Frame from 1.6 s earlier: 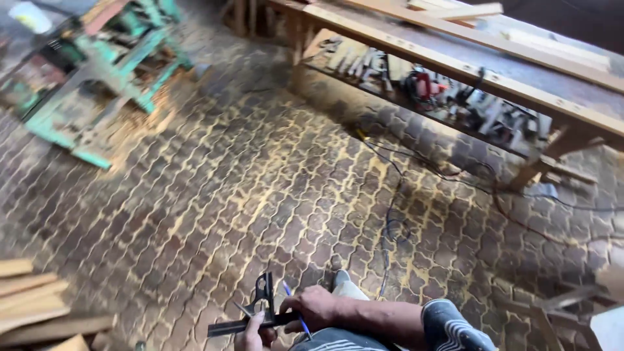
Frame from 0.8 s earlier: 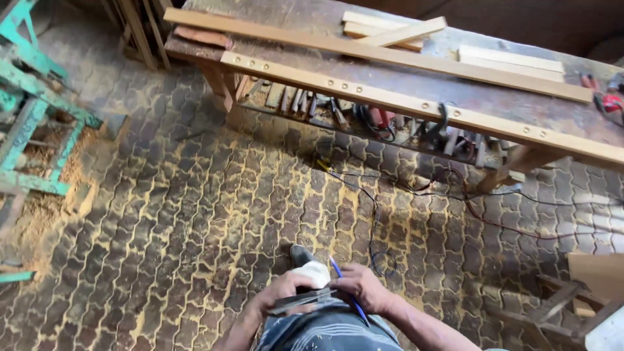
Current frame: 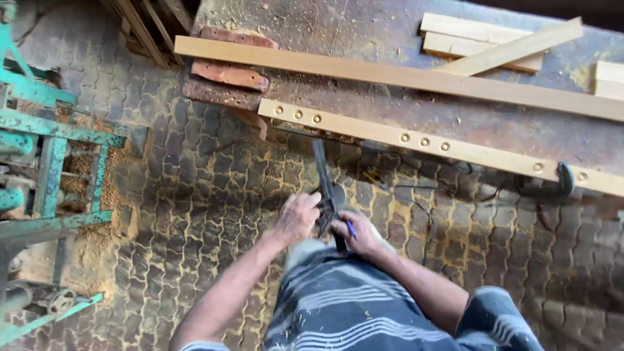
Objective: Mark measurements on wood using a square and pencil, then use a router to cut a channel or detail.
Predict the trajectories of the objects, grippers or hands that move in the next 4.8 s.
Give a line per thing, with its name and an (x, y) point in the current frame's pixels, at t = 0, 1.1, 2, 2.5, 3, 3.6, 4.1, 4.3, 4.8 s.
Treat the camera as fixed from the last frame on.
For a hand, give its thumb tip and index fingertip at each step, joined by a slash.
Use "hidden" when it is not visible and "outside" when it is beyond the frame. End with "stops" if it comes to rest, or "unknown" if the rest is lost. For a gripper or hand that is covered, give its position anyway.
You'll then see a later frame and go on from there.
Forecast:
black combination square: (329, 200) (322, 131) (323, 124) (322, 124) (359, 132) (399, 142) stops
blue pencil: (351, 229) (329, 161) (343, 130) (341, 123) (374, 184) (424, 178) (419, 174) (418, 170) (417, 128)
left hand: (317, 214)/(312, 214) (300, 131)/(302, 131) (302, 128)/(301, 128) (303, 128)/(302, 127) (339, 137)/(337, 138) (379, 147)/(376, 146) stops
right hand: (333, 220)/(332, 223) (319, 148)/(317, 149) (341, 122)/(345, 124) (338, 118)/(339, 117) (371, 177)/(373, 176) (421, 171)/(423, 168) (415, 168)/(417, 164) (415, 165)/(417, 162) (410, 125)/(409, 128)

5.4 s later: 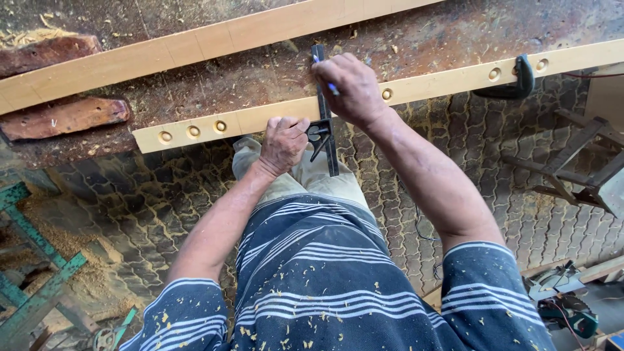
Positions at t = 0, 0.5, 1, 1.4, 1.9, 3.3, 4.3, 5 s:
black combination square: (325, 125) (367, 122) (400, 109) (399, 109) (398, 110) (402, 110) (483, 97) (483, 94)
blue pencil: (327, 78) (400, 189) (426, 177) (439, 155) (433, 131) (455, 154) (523, 134) (524, 116)
left hand: (305, 141)/(302, 141) (346, 137)/(342, 137) (380, 127)/(374, 128) (377, 127)/(372, 128) (378, 125)/(373, 127) (385, 126)/(380, 126) (461, 115)/(462, 111) (464, 111)/(462, 110)
right hand: (323, 78)/(323, 78) (392, 183)/(392, 178) (420, 172)/(420, 166) (433, 149)/(435, 144) (427, 124)/(429, 120) (446, 149)/(444, 146) (519, 129)/(518, 124) (520, 111)/(519, 106)

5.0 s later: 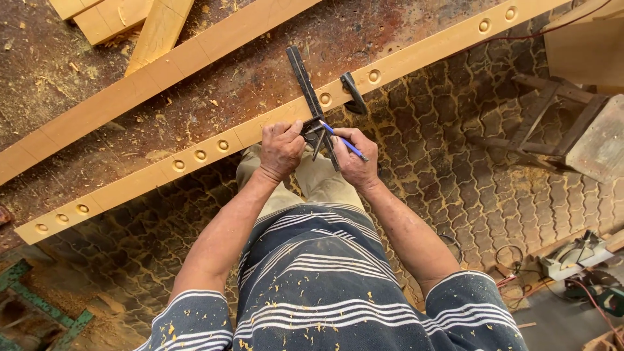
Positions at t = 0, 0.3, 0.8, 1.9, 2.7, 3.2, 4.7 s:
black combination square: (316, 120) (313, 112) (311, 101) (319, 126) (453, 99) (465, 73) (488, 44)
blue pencil: (343, 140) (324, 133) (316, 120) (391, 203) (497, 131) (506, 120) (547, 44)
left hand: (302, 141)/(299, 142) (303, 142)/(300, 139) (301, 142)/(299, 142) (304, 148)/(296, 143) (439, 125)/(433, 122) (450, 100)/(446, 99) (466, 68)/(466, 67)
right hand: (336, 136)/(335, 131) (318, 129)/(317, 123) (311, 120)/(308, 113) (382, 196)/(379, 192) (477, 117)/(461, 117) (488, 109)/(474, 111) (534, 41)/(535, 32)

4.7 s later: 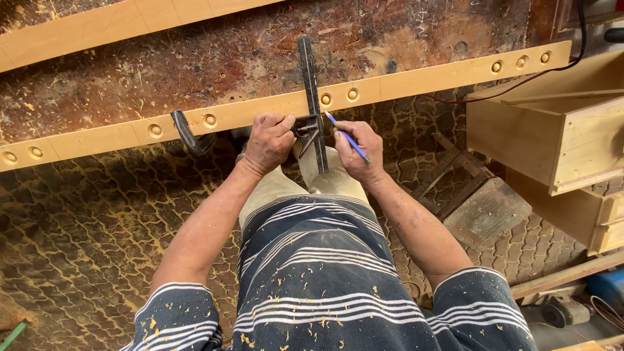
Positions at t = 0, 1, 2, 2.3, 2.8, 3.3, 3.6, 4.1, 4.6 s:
black combination square: (314, 119) (313, 98) (275, 143) (256, 149) (227, 137) (232, 127) (244, 124) (256, 121) (242, 128)
blue pencil: (348, 138) (310, 129) (305, 178) (285, 183) (329, 126) (418, 94) (381, 65) (325, 73) (286, 81)
left hand: (292, 136)/(289, 136) (291, 135)/(289, 134) (279, 157)/(267, 152) (272, 164)/(266, 159) (247, 156)/(247, 143) (263, 144)/(262, 143) (274, 143)/(272, 146) (275, 124)/(288, 122) (259, 127)/(268, 119)
right hand: (339, 132)/(339, 124) (305, 126)/(304, 116) (289, 179)/(289, 175) (277, 186)/(280, 178) (321, 136)/(322, 120) (400, 108)/(402, 93) (369, 76)/(364, 66) (313, 80)/(307, 78) (268, 87)/(266, 87)

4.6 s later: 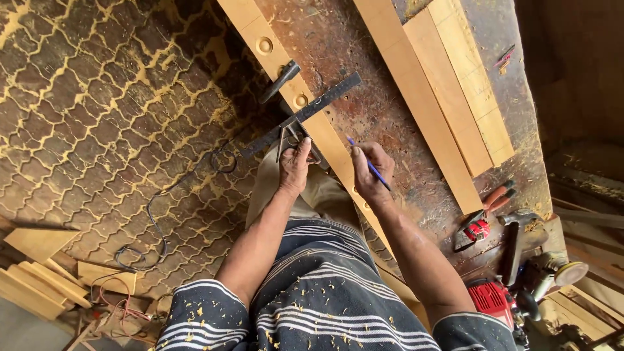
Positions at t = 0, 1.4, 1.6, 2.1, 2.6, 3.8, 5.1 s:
black combination square: (293, 122) (294, 125) (295, 123) (349, 183) (359, 252) (320, 264) (353, 281)
blue pencil: (370, 165) (341, 142) (386, 135) (417, 284) (355, 275) (316, 285) (397, 294)
left hand: (305, 140)/(313, 142) (307, 143)/(311, 149) (307, 143)/(311, 152) (329, 187)/(333, 184) (340, 259)/(342, 254) (294, 267)/(303, 259) (328, 284)/(325, 275)
right hand: (357, 149)/(355, 147) (322, 129)/(322, 127) (372, 120)/(372, 118) (409, 261)/(408, 258) (350, 261)/(345, 253) (305, 269)/(301, 261) (384, 294)/(374, 294)

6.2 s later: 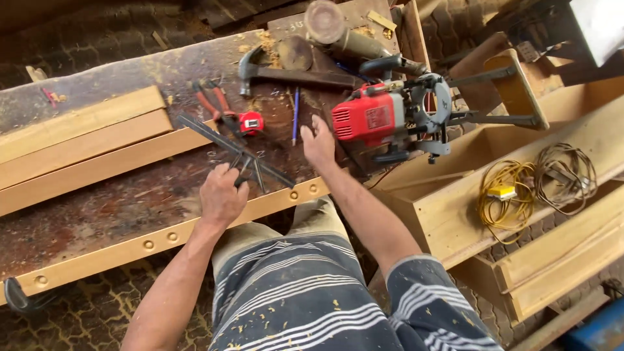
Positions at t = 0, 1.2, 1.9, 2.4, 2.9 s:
black combination square: (243, 156) (286, 95) stops
red plunge router: (385, 117) (383, 119) (388, 112) (396, 139) (297, 237)
left hand: (245, 184)/(237, 177) (368, 166)/(350, 163) (393, 159)/(385, 158) (395, 188)/(392, 179) (308, 295)/(294, 287)
right hand: (305, 129)/(312, 119) (382, 78)/(384, 57) (377, 74)/(385, 51) (392, 95)/(396, 75) (287, 190)/(281, 179)

